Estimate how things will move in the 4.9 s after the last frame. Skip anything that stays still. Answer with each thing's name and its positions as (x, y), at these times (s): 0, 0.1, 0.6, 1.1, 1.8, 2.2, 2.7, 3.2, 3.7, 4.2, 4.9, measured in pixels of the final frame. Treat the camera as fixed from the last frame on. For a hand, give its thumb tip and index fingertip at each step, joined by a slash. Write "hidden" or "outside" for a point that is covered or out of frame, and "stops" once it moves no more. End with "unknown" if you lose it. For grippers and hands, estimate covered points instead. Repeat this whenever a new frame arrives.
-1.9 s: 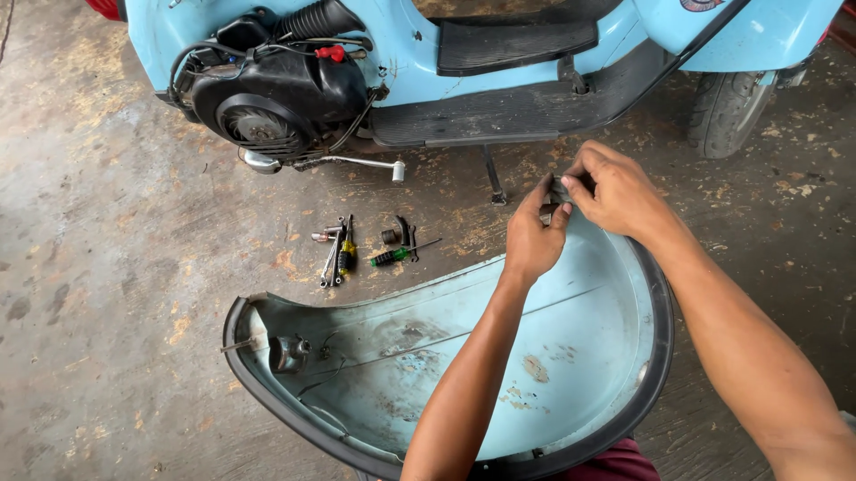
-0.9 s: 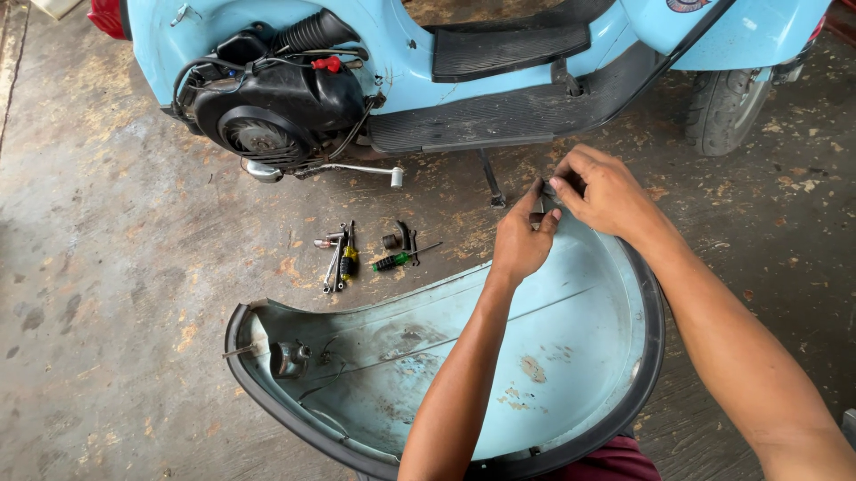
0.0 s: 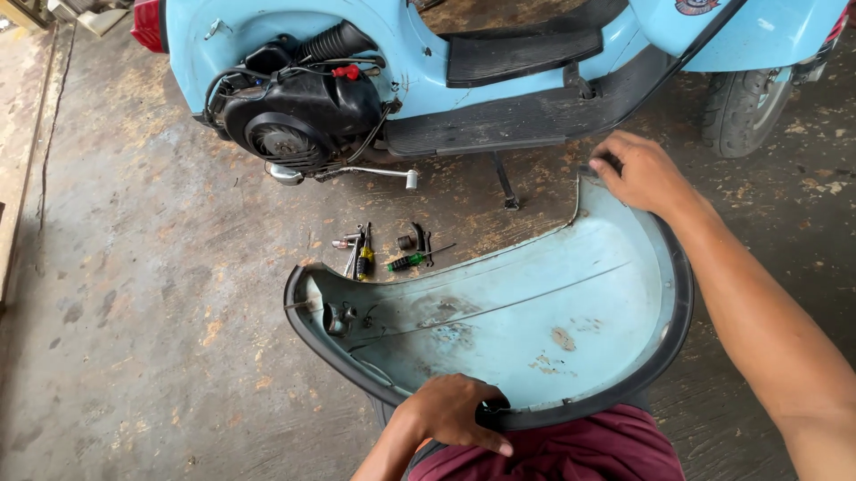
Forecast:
light blue scooter side cowl with black rubber trim: (508, 321) (510, 319) (504, 315) (507, 312) (511, 311) (508, 307) (500, 305) (489, 309) (481, 310) (466, 319) (441, 336)
left hand: (508, 456)/(497, 408) (497, 449)/(497, 405) (490, 427)/(492, 401) (478, 421)/(477, 399) (484, 401)/(449, 373) (477, 368)/(443, 361) (492, 362)/(448, 350) (477, 359)/(436, 349) (461, 356)/(421, 345) (449, 346)/(408, 338) (438, 356)/(394, 355)
right hand: (597, 163)/(599, 157) (600, 165)/(610, 164) (531, 376)/(532, 350) (523, 410)/(539, 390) (510, 388)/(529, 369) (503, 362)/(526, 343) (494, 355)/(507, 326) (518, 346)/(545, 313) (500, 349)/(535, 317) (479, 339)/(516, 308) (458, 362)/(502, 335)

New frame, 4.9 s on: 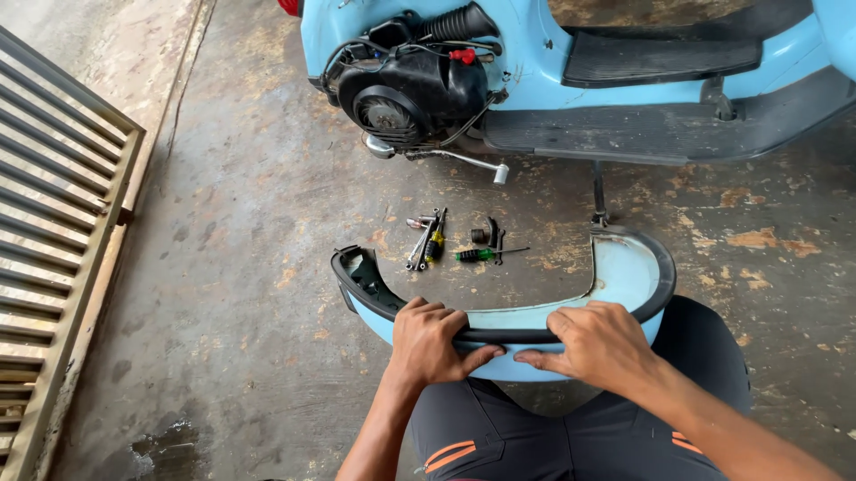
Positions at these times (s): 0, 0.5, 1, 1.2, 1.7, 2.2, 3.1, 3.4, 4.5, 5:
light blue scooter side cowl with black rubber trim: (508, 331) (507, 342) (506, 321) (514, 308) (549, 295) (556, 319) (556, 329) (560, 326) (530, 317) (557, 339)
left hand: (502, 350)/(458, 338) (509, 365)/(470, 343) (530, 342)/(493, 311) (548, 335)/(492, 295) (595, 359)/(517, 282) (572, 368)/(508, 307) (578, 335)/(553, 326) (581, 328)/(556, 318) (459, 281)/(454, 271) (467, 285)/(456, 254)
right hand: (520, 361)/(571, 345) (520, 370)/(565, 361) (532, 340)/(578, 336) (539, 330)/(608, 326) (619, 328)/(697, 339) (599, 333)/(674, 346) (591, 346)/(620, 350) (592, 340)/(621, 347) (515, 296)/(524, 281) (483, 291)/(484, 271)

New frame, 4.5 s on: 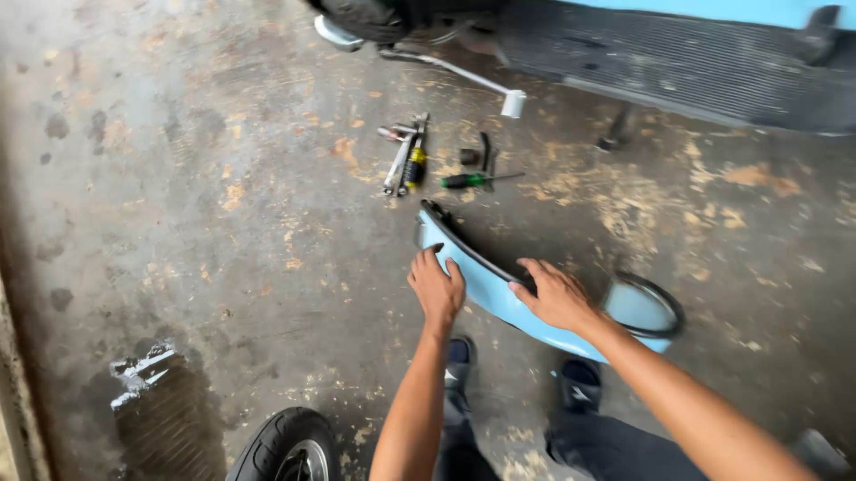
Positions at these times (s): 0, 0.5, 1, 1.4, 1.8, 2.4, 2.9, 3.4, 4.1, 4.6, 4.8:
light blue scooter side cowl with black rubber trim: (528, 305) (547, 313) (541, 317) (536, 315) (541, 316) (558, 337) (566, 338) (569, 335) (575, 331) (573, 312) (575, 308)
left hand: (453, 261)/(444, 247) (453, 247)/(434, 201) (455, 247)/(436, 203) (457, 248)/(442, 213) (454, 245)/(442, 210) (411, 194)/(430, 216) (397, 210)/(422, 209) (413, 211)/(431, 215) (443, 214)/(445, 217) (446, 219)/(441, 201) (447, 219)/(439, 206)
right hand: (516, 288)/(519, 261) (478, 272)/(475, 241) (472, 269)/(469, 241) (460, 270)/(458, 244) (463, 267)/(464, 240) (522, 346)/(543, 336) (526, 364)/(529, 359) (523, 356)/(540, 342) (530, 337)/(559, 330) (530, 307)/(558, 301) (527, 306)/(556, 299)

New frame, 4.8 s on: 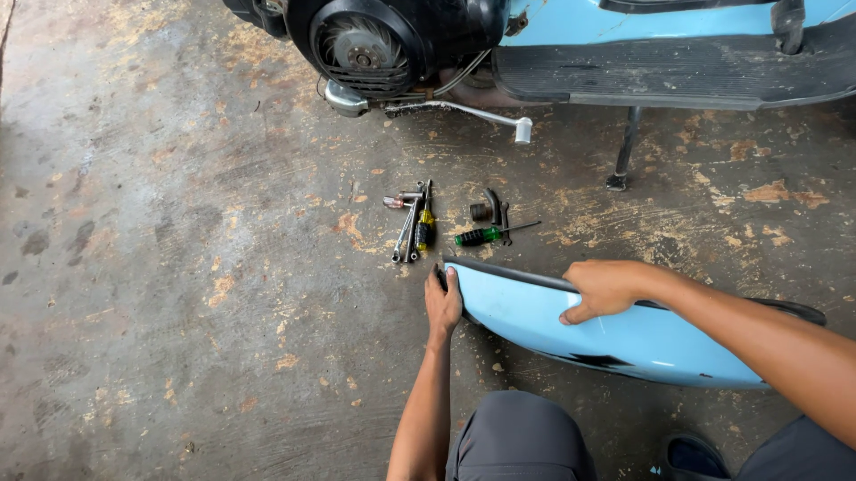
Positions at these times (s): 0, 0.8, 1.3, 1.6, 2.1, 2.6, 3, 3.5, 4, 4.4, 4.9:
light blue scooter side cowl with black rubber trim: (622, 334) (616, 320) (616, 315) (617, 316) (618, 316) (617, 318) (617, 317) (614, 318) (617, 333) stops
left hand: (450, 269)/(439, 264) (456, 287)/(440, 273) (469, 296)/(448, 290) (465, 295)/(452, 293) (466, 294)/(456, 293) (479, 307)/(468, 305) (472, 302)/(461, 304) (454, 284)/(446, 294) (435, 238)/(486, 250) (464, 176)/(551, 145) (539, 190)/(580, 176)
right hand: (565, 327)/(598, 310) (563, 299)/(573, 283) (562, 291)/(573, 274) (564, 292)/(576, 277) (564, 295)/(576, 275) (564, 291)/(580, 283) (563, 294)/(574, 277) (554, 301)/(562, 265) (520, 284)/(522, 236) (602, 167)/(608, 134) (635, 186)/(639, 185)

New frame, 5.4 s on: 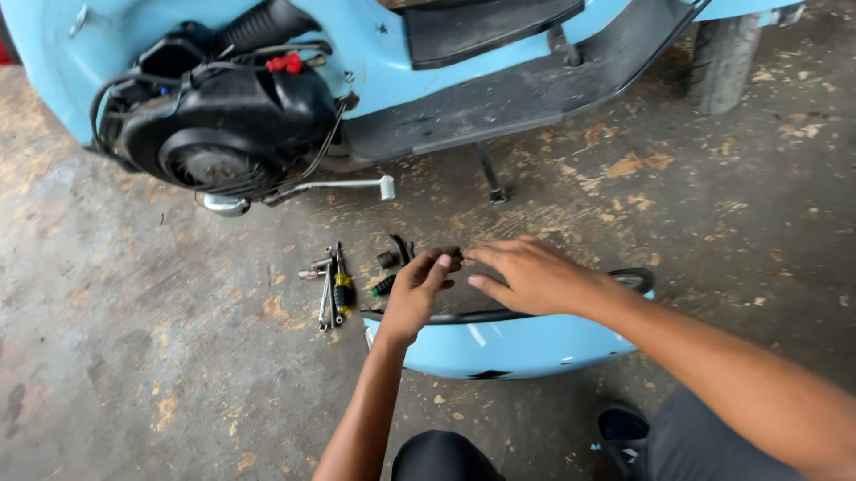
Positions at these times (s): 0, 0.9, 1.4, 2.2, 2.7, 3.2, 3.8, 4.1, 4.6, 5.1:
scooter front wheel with black tire: (722, 64) (722, 64) (722, 64) (722, 64) (722, 64) (702, 54) (658, 75) (665, 58) (677, 48) (684, 44)
left hand: (449, 255)/(459, 259) outside outside outside outside/(801, 99) (747, 81)/(693, 79) (649, 84)/(641, 94) (652, 85)/(640, 97) (655, 95)/(638, 113) (673, 85)/(656, 109)
right hand: (477, 277)/(470, 257) outside outside outside outside (788, 63)/(769, 81) (786, 70)/(766, 86) (794, 62)/(771, 79) (790, 70)/(769, 84) (795, 66)/(773, 79)

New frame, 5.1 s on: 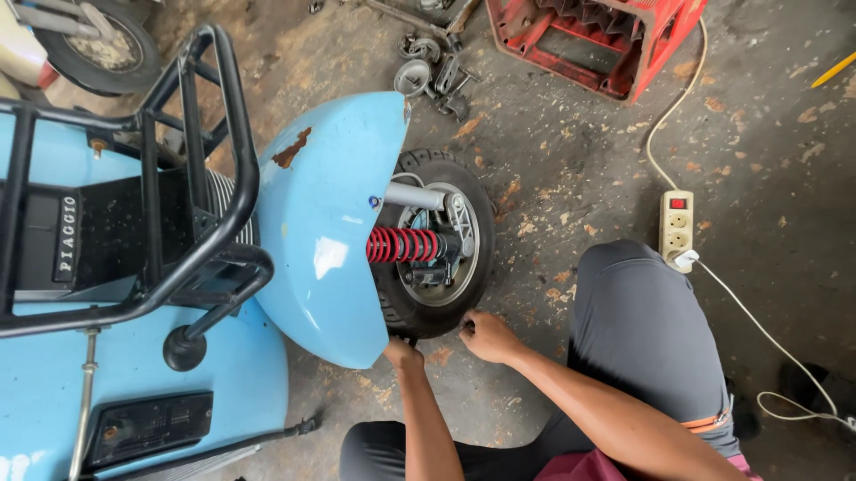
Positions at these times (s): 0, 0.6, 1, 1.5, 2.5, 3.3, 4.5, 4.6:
scooter front wheel with black tire: (428, 243) (435, 241) (434, 241) (439, 238) (441, 249) (451, 238) stops
left hand: (386, 339)/(400, 334) (392, 337)/(414, 330) (393, 343)/(406, 332) (395, 338)/(416, 331) (432, 323)/(445, 314) (366, 369)/(383, 330) (347, 326)/(360, 326) (347, 324)/(358, 324)
right hand: (462, 332)/(462, 326) (462, 318)/(462, 315) (457, 319)/(457, 315) (457, 317)/(458, 311) (478, 304)/(476, 298) (440, 130)/(450, 138) (448, 160)/(449, 175) (454, 164)/(453, 174)

